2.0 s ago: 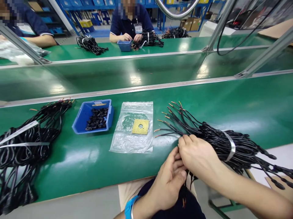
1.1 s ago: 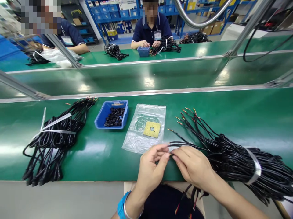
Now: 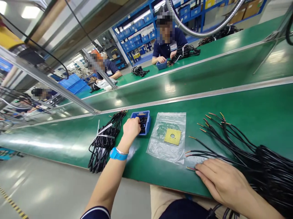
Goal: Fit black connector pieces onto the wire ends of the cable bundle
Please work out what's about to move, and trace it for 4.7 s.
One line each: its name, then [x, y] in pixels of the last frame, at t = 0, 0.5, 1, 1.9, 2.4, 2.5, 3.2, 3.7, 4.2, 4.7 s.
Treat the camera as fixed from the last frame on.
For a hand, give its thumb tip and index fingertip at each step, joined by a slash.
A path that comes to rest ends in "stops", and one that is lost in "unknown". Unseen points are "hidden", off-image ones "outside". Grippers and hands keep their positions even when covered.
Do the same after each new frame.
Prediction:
black cable bundle with one white strap: [270, 175] [281, 178] outside outside outside outside outside outside outside outside
small black connector piece: hidden [174, 134] [182, 147] [189, 163] [189, 163] [189, 163] [196, 169] [200, 171] [205, 176] [203, 171]
left hand: [140, 124]/[141, 122] [172, 137]/[177, 132] [183, 149]/[184, 143] [191, 166]/[188, 159] [190, 167]/[188, 160] [190, 168]/[189, 161] [194, 173]/[196, 165] [199, 174]/[199, 167] [207, 180]/[209, 174] [204, 174]/[204, 169]
right hand: [202, 171]/[197, 172] [200, 169]/[197, 170] [206, 169]/[200, 168] [206, 167]/[202, 168] [204, 168]/[203, 168] [204, 168]/[203, 169] [203, 170]/[201, 170] [212, 173]/[206, 173] [215, 177]/[214, 185] [212, 173]/[206, 172]

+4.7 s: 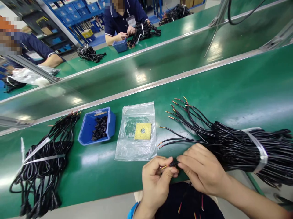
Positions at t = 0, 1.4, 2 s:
black cable bundle with one white strap: [247, 149] [244, 150] [242, 153]
small black connector piece: [174, 163] [177, 166] [178, 167]
left hand: [175, 166]/[175, 162] [183, 170]/[180, 161] [183, 171]/[180, 168]
right hand: [182, 163]/[177, 163] [184, 163]/[180, 168] [185, 163]/[180, 167]

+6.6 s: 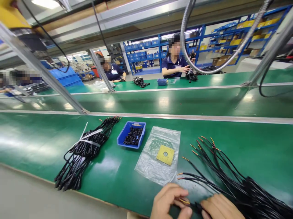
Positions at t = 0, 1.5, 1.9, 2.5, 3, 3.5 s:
black cable bundle with one white strap: [261, 201] hidden outside outside outside outside
small black connector piece: [197, 207] hidden [199, 197] [198, 203] outside [198, 213]
left hand: [184, 211]/[186, 194] [171, 85]/[170, 71] [158, 85]/[152, 77] [197, 211]/[194, 190] outside/[200, 208] [182, 208]/[188, 189]

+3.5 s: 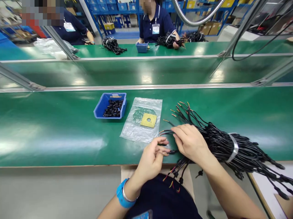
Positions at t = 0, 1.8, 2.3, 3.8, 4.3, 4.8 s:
black cable bundle with one white strap: [225, 146] [202, 134] [203, 134] [227, 144] [225, 142] [225, 141]
small black connector piece: hidden hidden hidden [154, 124] [160, 138] [159, 138]
left hand: [162, 152]/[166, 140] [122, 108]/[121, 104] [121, 104]/[122, 102] [152, 127]/[157, 119] [163, 139]/[159, 135] [161, 140]/[157, 136]
right hand: [176, 134]/[171, 132] [170, 144]/[168, 142] [169, 143]/[168, 142] [178, 139]/[175, 136] [177, 141]/[174, 139] [176, 141]/[174, 139]

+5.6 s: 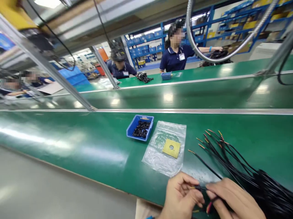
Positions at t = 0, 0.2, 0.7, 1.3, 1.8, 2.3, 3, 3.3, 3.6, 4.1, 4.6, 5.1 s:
black cable bundle with one white strap: [266, 192] [253, 183] [253, 183] [291, 213] outside outside outside outside outside outside outside outside
small black connector piece: [198, 188] [199, 191] [201, 195] [198, 188] [202, 192] [202, 190] [203, 190] [203, 190] [205, 196] [205, 200] [205, 202] hidden
left hand: [202, 194]/[196, 186] [202, 196]/[198, 190] [204, 197]/[205, 192] [199, 190]/[196, 190] [202, 195]/[203, 196] [203, 192]/[203, 192] [209, 201]/[201, 183] [209, 198]/[202, 190] [210, 201]/[208, 201] [201, 195]/[191, 178] [195, 194]/[191, 181] outside

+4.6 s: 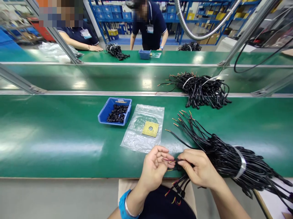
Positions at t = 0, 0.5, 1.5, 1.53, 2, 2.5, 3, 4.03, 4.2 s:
black cable bundle with one white strap: [233, 161] [228, 160] [214, 153] [214, 153] [214, 153] [214, 153] [232, 160] [211, 147] [210, 146]
large black cable bundle with two white straps: [202, 89] [202, 89] [203, 88] [204, 88] outside [272, 104] stops
left hand: [171, 163]/[168, 154] [185, 189]/[192, 186] unknown
right hand: [180, 160]/[179, 164] [184, 140]/[178, 136] [214, 81]/[215, 80] [214, 81]/[215, 80] outside unknown

